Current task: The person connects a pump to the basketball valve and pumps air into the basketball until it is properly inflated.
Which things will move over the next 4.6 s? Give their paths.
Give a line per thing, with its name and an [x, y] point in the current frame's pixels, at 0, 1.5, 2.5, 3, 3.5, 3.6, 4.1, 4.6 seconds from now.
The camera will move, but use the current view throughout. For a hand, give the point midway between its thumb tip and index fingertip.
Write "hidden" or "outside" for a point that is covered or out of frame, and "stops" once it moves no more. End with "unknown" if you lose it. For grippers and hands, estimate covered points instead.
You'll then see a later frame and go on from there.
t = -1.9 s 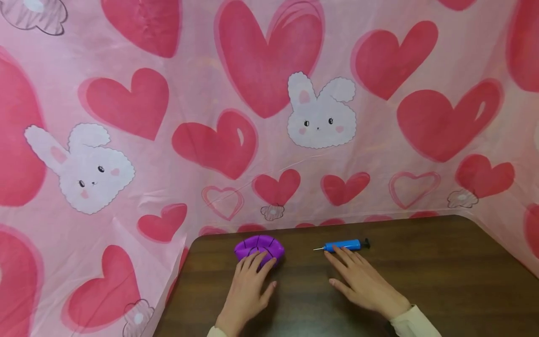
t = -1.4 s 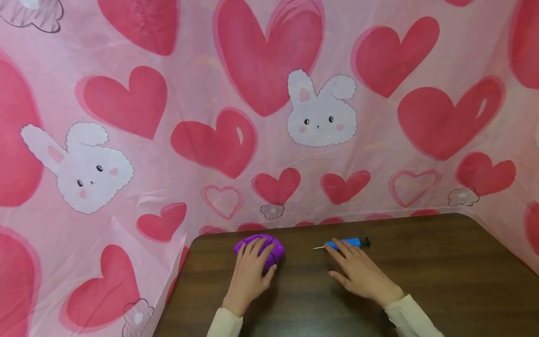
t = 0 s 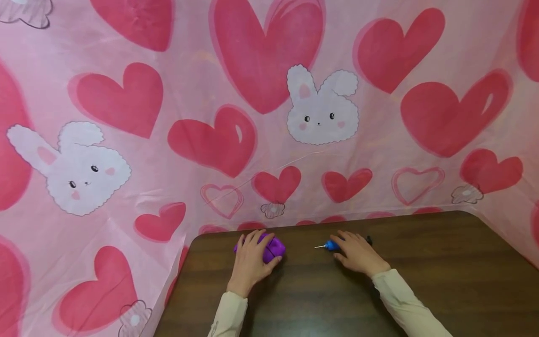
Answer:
purple mini basketball: [261, 250] [268, 253] [273, 258] [274, 261] [277, 263] stops
blue hand pump: [344, 243] [330, 254] [323, 257] [320, 256] [317, 257] [317, 256] [311, 256] [302, 261]
left hand: [277, 249] [276, 261] [283, 265] [284, 265] stops
right hand: [334, 250] [320, 261] [315, 264] [310, 263] [307, 264] [306, 264] [302, 263] [291, 268]

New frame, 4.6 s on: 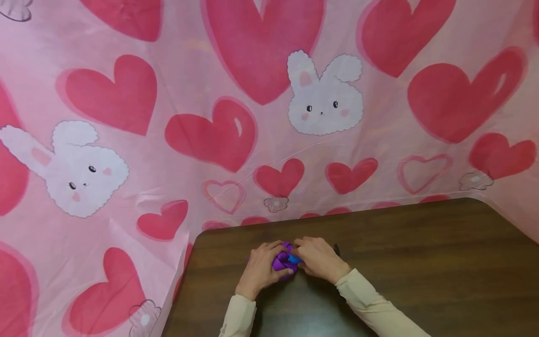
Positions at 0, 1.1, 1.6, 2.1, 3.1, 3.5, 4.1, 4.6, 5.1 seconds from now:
blue hand pump: [308, 256] [318, 246] [307, 249] [313, 248] [324, 255] stops
left hand: [291, 264] [287, 260] [284, 261] [287, 259] [291, 262] [295, 260] [327, 262] [333, 261] [333, 262]
right hand: [297, 263] [304, 255] [299, 259] [298, 257] [329, 260] [339, 264] [338, 264] [340, 266] [342, 266]

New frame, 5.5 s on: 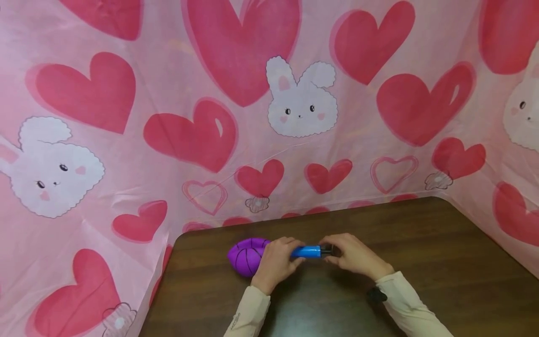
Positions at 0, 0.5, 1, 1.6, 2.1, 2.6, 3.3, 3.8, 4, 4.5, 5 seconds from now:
right hand: [323, 258] [330, 259] [332, 259] [364, 247] [367, 249] [348, 253] [332, 257] [332, 255] [334, 257] [336, 257] [358, 248]

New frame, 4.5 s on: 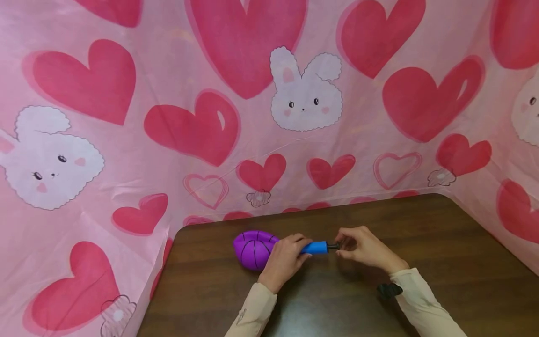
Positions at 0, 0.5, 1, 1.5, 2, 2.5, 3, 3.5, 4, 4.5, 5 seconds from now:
left hand: [313, 251] [310, 248] [309, 247] [309, 247] [309, 247] [310, 249] [309, 248] stops
right hand: [338, 253] [360, 244] [368, 239] [357, 241] [334, 247] [332, 248] [333, 249] [343, 246] [363, 236] [361, 236] [341, 243]

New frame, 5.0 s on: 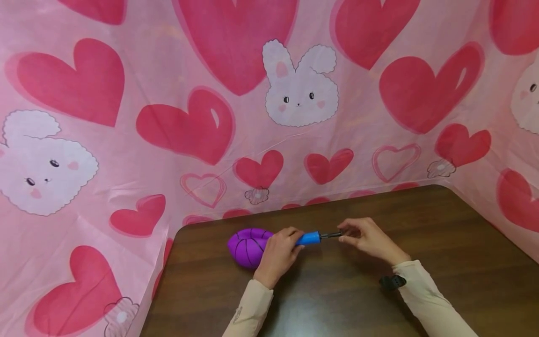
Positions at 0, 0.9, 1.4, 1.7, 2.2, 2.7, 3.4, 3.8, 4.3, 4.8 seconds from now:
right hand: [340, 239] [331, 245] [333, 245] [345, 238] [361, 232] [359, 232] [330, 240] [328, 242] [329, 242] [342, 237]

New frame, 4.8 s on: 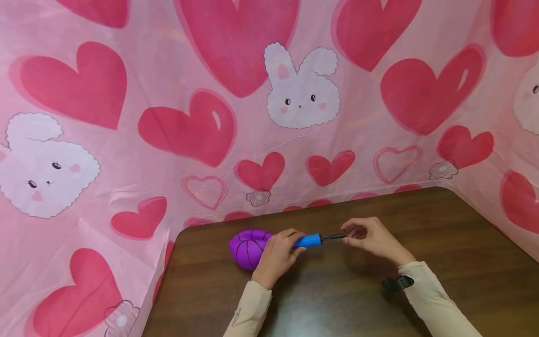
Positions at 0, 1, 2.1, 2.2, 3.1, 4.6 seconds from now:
right hand: [344, 239] [363, 233] [331, 242] [330, 243] [330, 244] [362, 229]

